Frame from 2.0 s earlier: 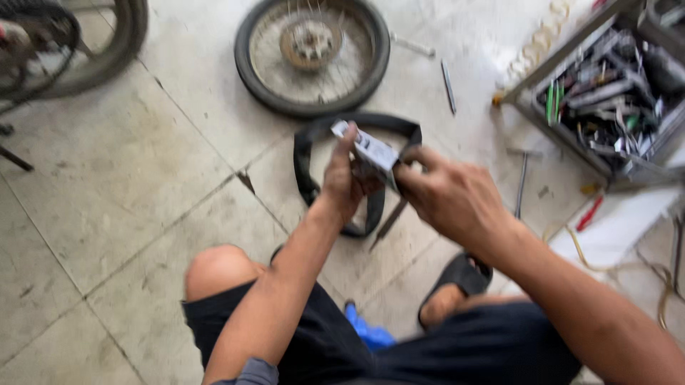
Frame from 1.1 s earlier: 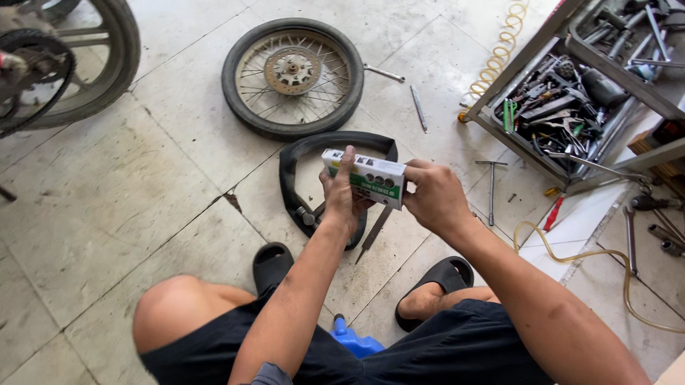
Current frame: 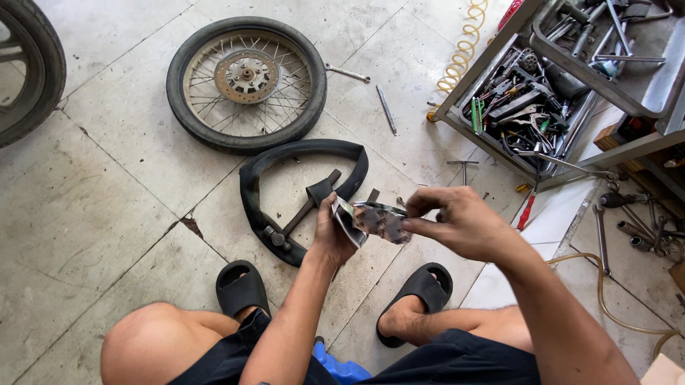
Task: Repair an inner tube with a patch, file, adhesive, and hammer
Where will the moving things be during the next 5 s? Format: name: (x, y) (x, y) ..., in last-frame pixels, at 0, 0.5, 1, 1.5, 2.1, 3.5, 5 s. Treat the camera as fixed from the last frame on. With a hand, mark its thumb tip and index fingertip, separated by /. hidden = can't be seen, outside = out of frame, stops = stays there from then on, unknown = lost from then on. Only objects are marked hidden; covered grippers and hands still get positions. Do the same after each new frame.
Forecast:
green and white patch box: (348, 221) (404, 234) (579, 309) (620, 345) stops
foil sheet of patches: (382, 222) (565, 250) (608, 336) (544, 313) (522, 316) (585, 313) (590, 291)
small tube of adhesive: hidden (577, 323) outside hidden hidden hidden (589, 358)
left hand: (337, 189)/(357, 201) (392, 206)/(401, 223) (582, 295)/(565, 276) (554, 302)/(551, 301) (550, 314)/(543, 313) (616, 287)/(590, 271) (482, 230)/(484, 204)
right hand: (407, 223)/(409, 220) (579, 276)/(584, 288) (613, 362)/(619, 370) (579, 332)/(592, 328) (550, 318)/(547, 315) (603, 338)/(610, 336) (503, 211)/(506, 206)

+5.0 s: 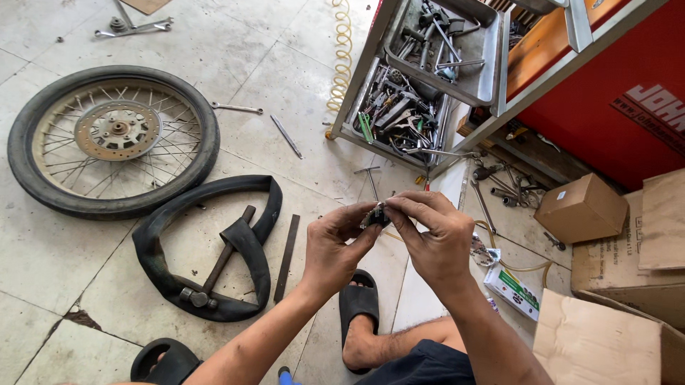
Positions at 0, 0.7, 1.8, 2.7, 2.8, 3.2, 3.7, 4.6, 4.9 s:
round green patch: (375, 216) (378, 222) (383, 225) (527, 277) (520, 279) (473, 274) (473, 279) stops
peeled patch backing film: hidden hidden (382, 219) (446, 275) (458, 276) hidden hidden hidden hidden
small tube of adhesive: (492, 305) (492, 305) (492, 305) (492, 305) (492, 305) (493, 307) (494, 310) (351, 247) (340, 252)
left hand: (380, 228)/(375, 205) (382, 232)/(379, 208) (371, 217)/(374, 223) (438, 264)/(434, 265) (451, 273)/(447, 270) (422, 271)/(420, 265) (366, 267)/(364, 261) (330, 256)/(337, 247) (325, 257)/(323, 255)
right hand: (388, 207)/(388, 202) (392, 214)/(386, 212) (405, 224)/(393, 228) (513, 271)/(513, 266) (506, 273)/(508, 269) (478, 287)/(477, 282) (480, 313)/(496, 303) (353, 254)/(343, 252) (342, 263)/(338, 254)

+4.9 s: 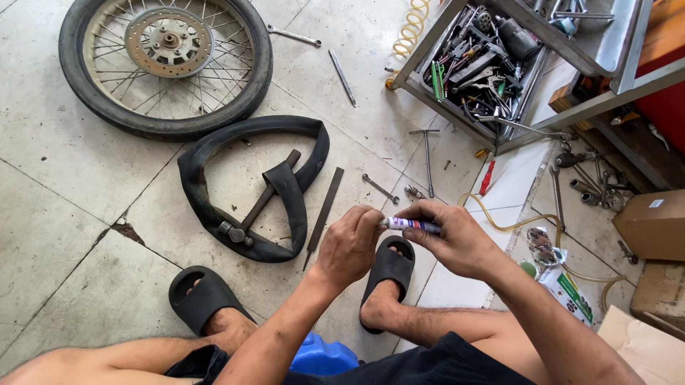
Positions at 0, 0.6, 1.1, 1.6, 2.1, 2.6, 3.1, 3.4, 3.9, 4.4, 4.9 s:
small tube of adhesive: (411, 225) (434, 203) (425, 208) (414, 203) (409, 180) (395, 243) (395, 245) (396, 234) (408, 235) (422, 207) (383, 220)
black rubber inner tube: (252, 187) (252, 187) (252, 187) (260, 188) (280, 174) (318, 252) (317, 257) (308, 243) (312, 223) (301, 232) (285, 225)
ball-peen hammer: (258, 203) (258, 203) (255, 206) (261, 200) (288, 196) (240, 238) (262, 242) (265, 242) (273, 245) (260, 239) (256, 243)
left hand: (386, 224)/(382, 220) (349, 238)/(338, 243) (266, 183)/(250, 188) (290, 195)/(275, 189) (310, 197)/(319, 182) (300, 217)/(313, 203) (325, 264)/(328, 230) (325, 257)/(314, 237) (358, 250)/(341, 222) (324, 228)/(316, 225) (310, 224)/(313, 227)
right hand: (404, 234)/(399, 222) (431, 215)/(429, 197) (422, 217)/(419, 207) (411, 209)/(406, 199) (374, 202)/(377, 173) (354, 268)/(358, 220) (368, 271)/(361, 238) (365, 269)/(360, 238) (386, 242)/(374, 215) (412, 226)/(403, 177) (391, 230)/(382, 207)

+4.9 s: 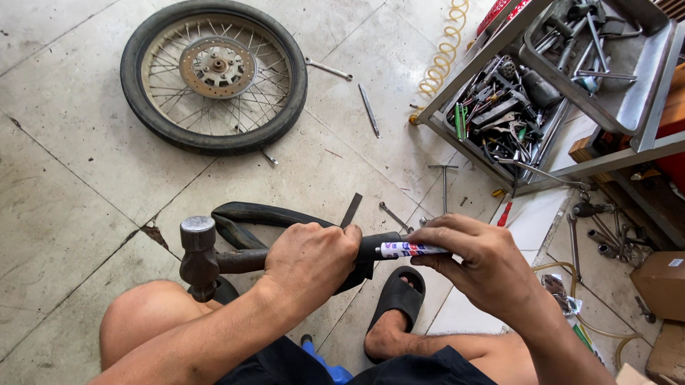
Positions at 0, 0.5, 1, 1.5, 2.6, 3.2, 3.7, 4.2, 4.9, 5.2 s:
small tube of adhesive: (410, 249) (406, 244) (414, 240) (413, 241) (426, 243) (485, 238) (601, 233) (579, 287) (586, 298) (586, 298)
ball-peen hammer: (287, 258) (287, 259) (287, 258) (288, 258) (291, 256) (289, 252) (299, 242) (300, 238) (291, 250) (291, 252)
left hand: (337, 245)/(340, 248) (336, 246)/(341, 250) (342, 249)/(342, 249) (345, 252)/(341, 248) (348, 253)/(340, 245) (344, 258)/(334, 245) (330, 260)/(312, 244) (322, 260)/(306, 241) (348, 250)/(335, 238) (341, 238)/(336, 240)
right hand: (416, 259)/(409, 237) (405, 257)/(404, 237) (413, 252)/(410, 235) (411, 253)/(411, 234) (426, 254)/(424, 236) (483, 251)/(487, 235) (580, 251)/(586, 230) (576, 291)/(581, 283) (386, 297)/(393, 241) (364, 287)/(375, 233)

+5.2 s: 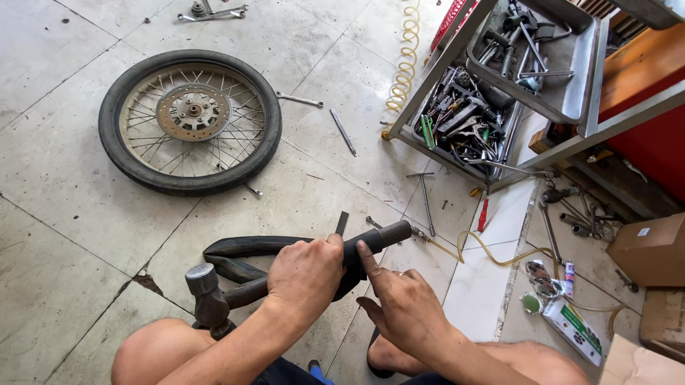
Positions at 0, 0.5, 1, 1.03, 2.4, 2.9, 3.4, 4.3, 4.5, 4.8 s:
ball-peen hammer: (289, 277) (288, 282) (289, 287) (290, 287) (280, 287) (280, 287) (292, 290) (294, 296) stops
left hand: (335, 256)/(330, 259) (322, 252)/(327, 262) (326, 252)/(329, 265) (325, 253)/(330, 266) (335, 273)/(317, 266) (318, 264)/(318, 265) (327, 256)/(330, 269) (340, 255)/(333, 273) (329, 261)/(331, 275) (334, 261)/(334, 276)
right hand: (363, 301)/(366, 246) (361, 297)/(363, 242) (361, 293)/(360, 238) (362, 290)/(362, 236) (360, 301)/(364, 253) (358, 301)/(363, 248) (360, 301)/(366, 240) (350, 314)/(353, 248) (360, 302)/(364, 243) (364, 302)/(363, 245)

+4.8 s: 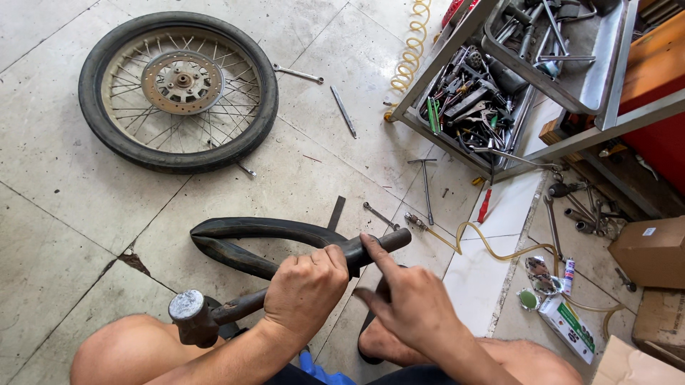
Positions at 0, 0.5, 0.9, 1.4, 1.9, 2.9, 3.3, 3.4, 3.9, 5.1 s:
small tube of adhesive: (568, 276) (568, 276) (568, 276) (568, 276) (568, 276) (568, 276) (568, 276) (568, 276) (568, 276) (432, 262)
black rubber inner tube: (285, 247) (283, 246) (285, 247) (285, 252) (283, 251) (282, 251) (282, 252) (281, 251) (308, 251) (296, 260)
ball-peen hammer: (284, 291) (280, 287) (286, 293) (283, 289) (279, 285) (276, 285) (279, 284) (277, 283) (282, 265) (304, 284)
left hand: (328, 253)/(327, 268) (316, 254)/(321, 264) (333, 253)/(329, 269) (330, 273)/(318, 270) (326, 274)/(313, 271) (324, 275)/(310, 268) (327, 276)/(313, 273) (326, 278)/(313, 274) (326, 278)/(321, 272) (347, 284)/(336, 275)
right hand: (357, 296)/(359, 236) (361, 301)/(371, 244) (352, 300)/(354, 240) (352, 296)/(356, 243) (345, 305)/(351, 257) (347, 299)/(356, 254) (343, 304)/(346, 262) (349, 300)/(361, 254) (586, 268)/(602, 235) (433, 271)/(434, 231)

